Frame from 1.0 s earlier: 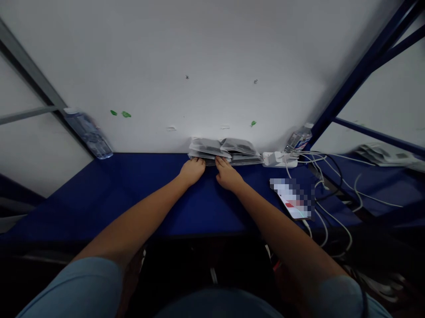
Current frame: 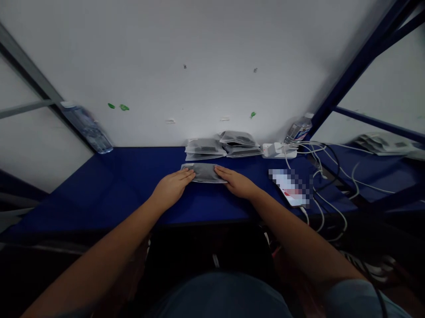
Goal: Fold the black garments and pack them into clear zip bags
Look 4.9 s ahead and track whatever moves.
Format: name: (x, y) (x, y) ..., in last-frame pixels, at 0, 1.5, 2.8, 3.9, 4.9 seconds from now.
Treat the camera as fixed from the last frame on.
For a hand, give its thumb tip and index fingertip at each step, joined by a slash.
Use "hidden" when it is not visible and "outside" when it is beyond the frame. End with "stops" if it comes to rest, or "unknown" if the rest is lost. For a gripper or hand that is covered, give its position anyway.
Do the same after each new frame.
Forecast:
clear zip bag with barcode label: (204, 173) (211, 169) (205, 168) (205, 164) (205, 176)
left hand: (186, 180)/(197, 175) (195, 176)/(199, 169) (190, 172)/(195, 172) (181, 165)/(183, 167) (202, 193)/(202, 195)
right hand: (225, 183)/(212, 169) (231, 170)/(219, 164) (203, 171)/(203, 173) (230, 163)/(230, 168) (214, 188)/(204, 178)

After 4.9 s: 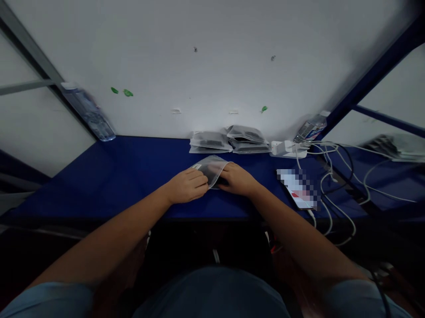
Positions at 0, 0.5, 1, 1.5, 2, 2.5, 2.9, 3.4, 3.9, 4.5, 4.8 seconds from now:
clear zip bag with barcode label: (210, 170) (212, 173) (200, 175) (173, 172) (171, 174) (166, 172) stops
black garment: (214, 178) (216, 178) (215, 179) (214, 177) (216, 174) (209, 175) (210, 171) (206, 175) (209, 175) (215, 166) (226, 171)
left hand: (206, 188)/(205, 190) (191, 180)/(206, 161) (179, 175)/(195, 163) (149, 185)/(165, 170) (179, 176)/(179, 162) (185, 176)/(183, 164) (195, 161)/(196, 153) (194, 161)/(199, 158) (192, 161)/(196, 155) (199, 165)/(201, 154) (199, 174)/(212, 164)
right hand: (218, 184)/(209, 173) (228, 178)/(207, 171) (230, 181)/(208, 178) (237, 178)/(215, 176) (221, 174)/(214, 163) (207, 185)/(206, 164) (211, 183)/(210, 163) (193, 192)/(198, 160) (190, 185)/(194, 163) (232, 162)/(230, 145) (254, 179)/(248, 162)

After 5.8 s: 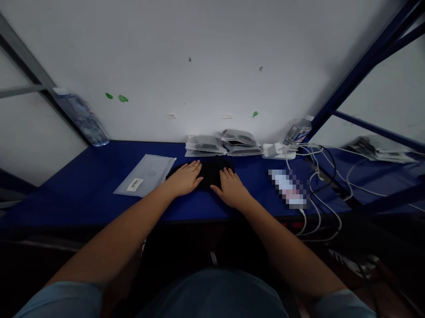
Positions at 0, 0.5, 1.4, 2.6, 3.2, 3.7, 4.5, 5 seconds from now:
black garment: (207, 176) (207, 175) (219, 176) (215, 173) (213, 172) (213, 172) (215, 173) (217, 183)
left hand: (202, 178)/(203, 166) (201, 175)/(203, 165) (201, 175)/(202, 164) (204, 175)/(203, 163) (187, 164)/(188, 164) (187, 166)/(188, 165) (188, 163)/(189, 162) (181, 190)/(184, 189)
right hand: (211, 186)/(221, 171) (218, 180)/(221, 169) (254, 177)/(256, 163) (228, 175)/(227, 165) (237, 165)/(234, 159) (237, 164)/(234, 162) (244, 169)/(242, 167) (253, 199)/(249, 196)

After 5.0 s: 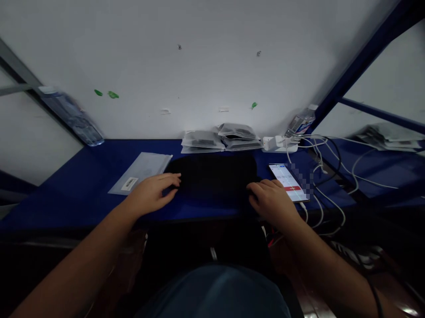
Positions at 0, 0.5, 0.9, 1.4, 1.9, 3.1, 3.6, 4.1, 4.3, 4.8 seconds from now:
clear zip bag with barcode label: (201, 139) (201, 139) (201, 139) (201, 139) (201, 139) (203, 139) (204, 140) (202, 150) (199, 153) (194, 157)
left hand: (176, 189)/(179, 187) (198, 174)/(195, 166) (202, 180)/(193, 163) (206, 179)/(202, 164) (207, 180)/(203, 165) (202, 153)/(203, 138) (202, 144)/(206, 137) (197, 154)/(204, 144) (195, 158)/(201, 147) (215, 162)/(218, 148)
right hand: (251, 195)/(247, 192) (222, 176)/(223, 165) (216, 178)/(222, 163) (216, 178)/(221, 163) unknown

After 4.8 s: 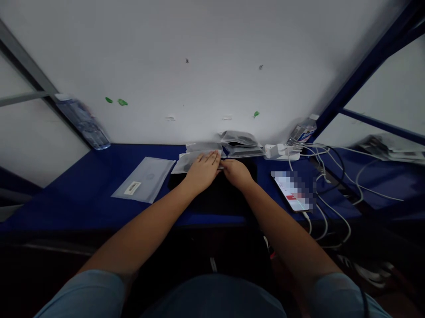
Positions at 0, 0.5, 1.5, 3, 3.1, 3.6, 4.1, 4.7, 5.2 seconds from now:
clear zip bag with barcode label: (197, 163) (195, 163) (207, 158) (204, 161) (205, 163) (210, 169) (206, 171) (162, 173) (150, 178)
left hand: (218, 168)/(220, 155) (217, 168)/(221, 156) (203, 165)/(205, 155) (199, 172)/(202, 162) (201, 174)/(204, 164) (207, 186)/(213, 169) (183, 178)/(202, 161) (142, 183)/(156, 165) (124, 200)/(144, 179)
right hand: (225, 168)/(217, 163) (224, 169)/(217, 169) (231, 162)/(224, 155) (217, 170)/(211, 166) (217, 171)/(210, 164) (217, 175)/(202, 167) (224, 179)/(199, 175) (235, 179)/(210, 176) (242, 178)/(222, 179)

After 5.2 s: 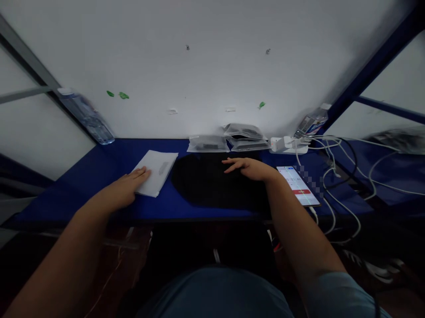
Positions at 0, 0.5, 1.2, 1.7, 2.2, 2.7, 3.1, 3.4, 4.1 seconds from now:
black garment: (222, 169) (221, 168) (214, 168) (207, 166) (210, 168) (213, 168) (225, 173) (223, 173) (219, 172)
left hand: (128, 193)/(148, 173) (167, 181)/(166, 168) (191, 148)/(195, 140) (195, 155)/(200, 149) (196, 158)/(201, 153) (198, 160)/(203, 151) (209, 179)/(212, 165) (207, 183)/(215, 169) (196, 175)/(205, 169)
right hand: (245, 172)/(225, 173) (232, 169)/(222, 170) (218, 184)/(213, 159) (219, 175)/(209, 156) (199, 182)/(200, 164) (224, 164)/(222, 163) (245, 179)/(250, 164) (234, 174)/(241, 157) (218, 175)/(225, 162)

